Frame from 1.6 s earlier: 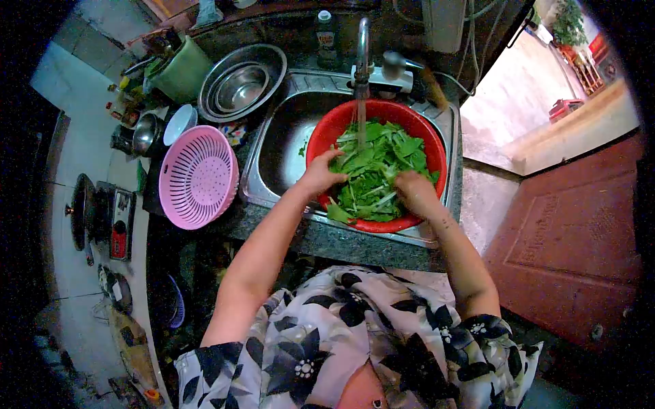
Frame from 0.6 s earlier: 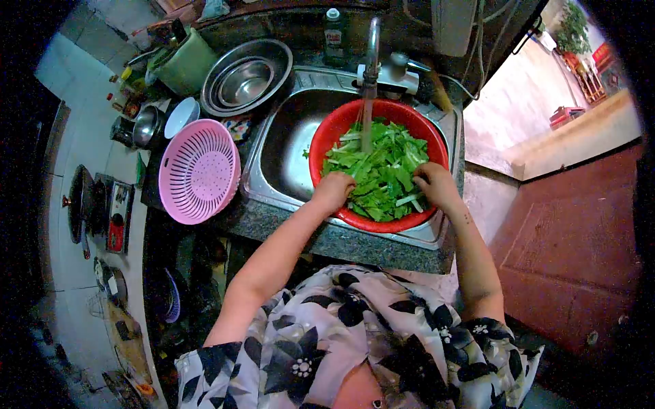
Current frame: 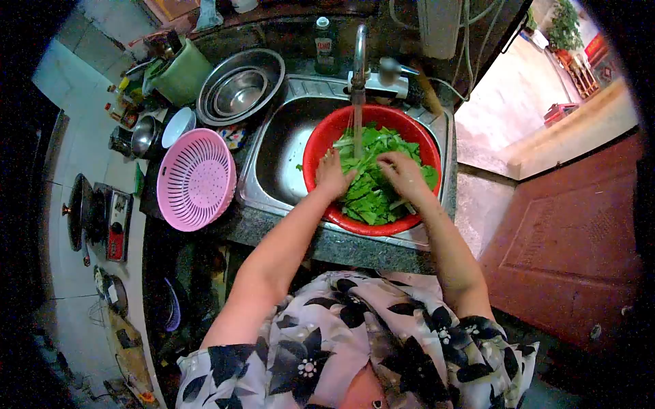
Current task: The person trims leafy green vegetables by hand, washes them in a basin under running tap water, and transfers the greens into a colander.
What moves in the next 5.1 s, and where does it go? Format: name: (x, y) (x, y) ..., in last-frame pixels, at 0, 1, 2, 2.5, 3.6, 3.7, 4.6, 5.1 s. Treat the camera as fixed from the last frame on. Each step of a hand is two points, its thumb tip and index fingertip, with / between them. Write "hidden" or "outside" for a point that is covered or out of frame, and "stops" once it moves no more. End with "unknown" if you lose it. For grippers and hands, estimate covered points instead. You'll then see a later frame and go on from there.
left hand: (352, 169)/(339, 154) (339, 193)/(341, 192) (327, 192)/(303, 155) (325, 193)/(299, 165) (324, 185)/(300, 165) stops
right hand: (381, 165)/(381, 159) (358, 190)/(366, 188) (349, 172)/(357, 166) (344, 174)/(354, 169) (349, 177)/(360, 178) stops

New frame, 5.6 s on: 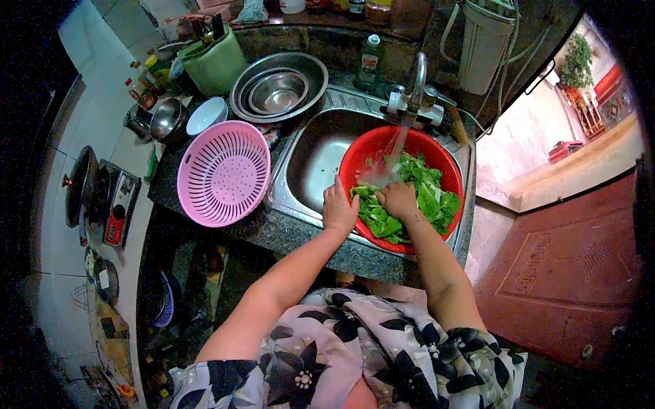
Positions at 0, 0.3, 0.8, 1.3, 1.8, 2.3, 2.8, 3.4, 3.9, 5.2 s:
right hand: (379, 193)/(387, 195) (379, 194)/(386, 196) (381, 192)/(389, 193) (407, 150)/(414, 150) (385, 190)/(381, 173) (385, 180)/(389, 149) (389, 172)/(389, 154) (381, 187)/(374, 169) (382, 161)/(385, 146) (387, 190)/(387, 170)

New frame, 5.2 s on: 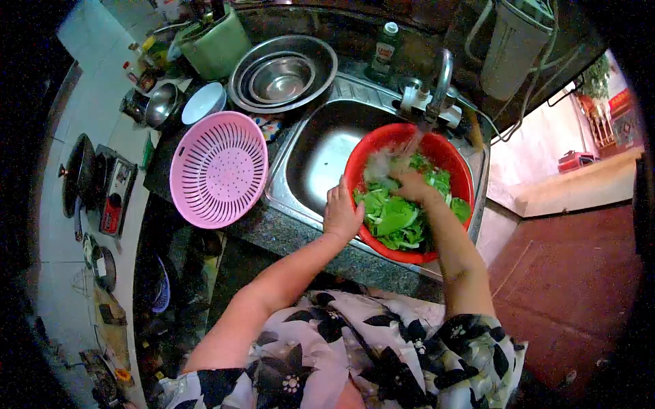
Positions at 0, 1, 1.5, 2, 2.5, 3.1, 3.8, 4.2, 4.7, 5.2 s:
right hand: (394, 191)/(395, 168) (393, 183)/(398, 158) (389, 186)/(391, 163) (384, 201)/(377, 175) (395, 199)/(384, 186) (377, 181)/(385, 153) (409, 168)/(415, 144) (385, 198)/(383, 165) (404, 177)/(403, 156) (425, 191)/(421, 179)

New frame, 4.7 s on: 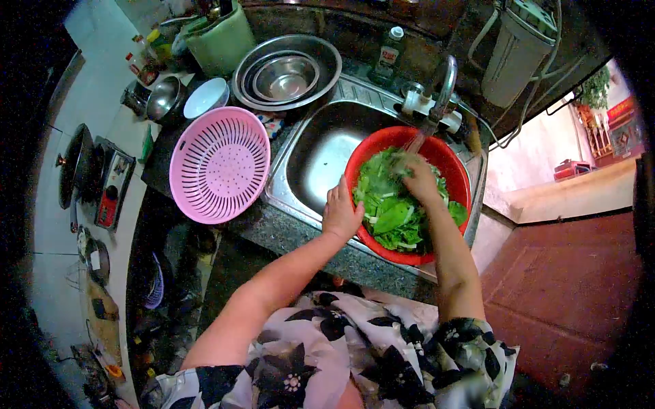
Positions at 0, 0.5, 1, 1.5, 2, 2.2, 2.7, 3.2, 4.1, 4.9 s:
red plastic basin: (406, 195) (404, 196) (404, 188) (399, 203) (401, 199) (403, 200) (403, 200) (405, 199) (404, 198) (398, 206)
pile of leafy greens: (401, 201) (401, 203) (410, 187) (393, 215) (408, 206) (399, 210) (400, 213) (395, 211) (397, 211) (343, 237)
handful of leafy greens: hidden (429, 182) (211, 157) (221, 171) stops
handful of leafy greens: hidden hidden hidden hidden hidden hidden hidden hidden (379, 181) (371, 124)
left hand: (360, 204)/(341, 175) (359, 204)/(340, 177) (363, 209)/(351, 188) (359, 207)/(344, 182) (352, 206)/(342, 183) (353, 210)/(337, 184) stops
right hand: (403, 179)/(403, 158) (425, 193)/(421, 181) (219, 174)/(191, 163) (374, 169)/(370, 161) (393, 185)/(387, 161) (387, 201)/(376, 179) (420, 179)/(413, 165) (409, 190)/(399, 170) (382, 195)/(381, 176) (356, 159)/(340, 122)

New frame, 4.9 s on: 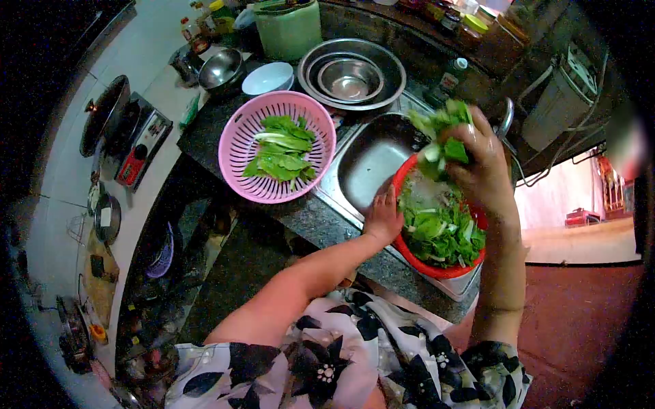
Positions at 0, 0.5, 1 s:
handful of leafy greens: (442, 137) (280, 150) (280, 150)
right hand: (445, 162)/(446, 130) (323, 139)/(298, 116) (404, 211)/(405, 188)

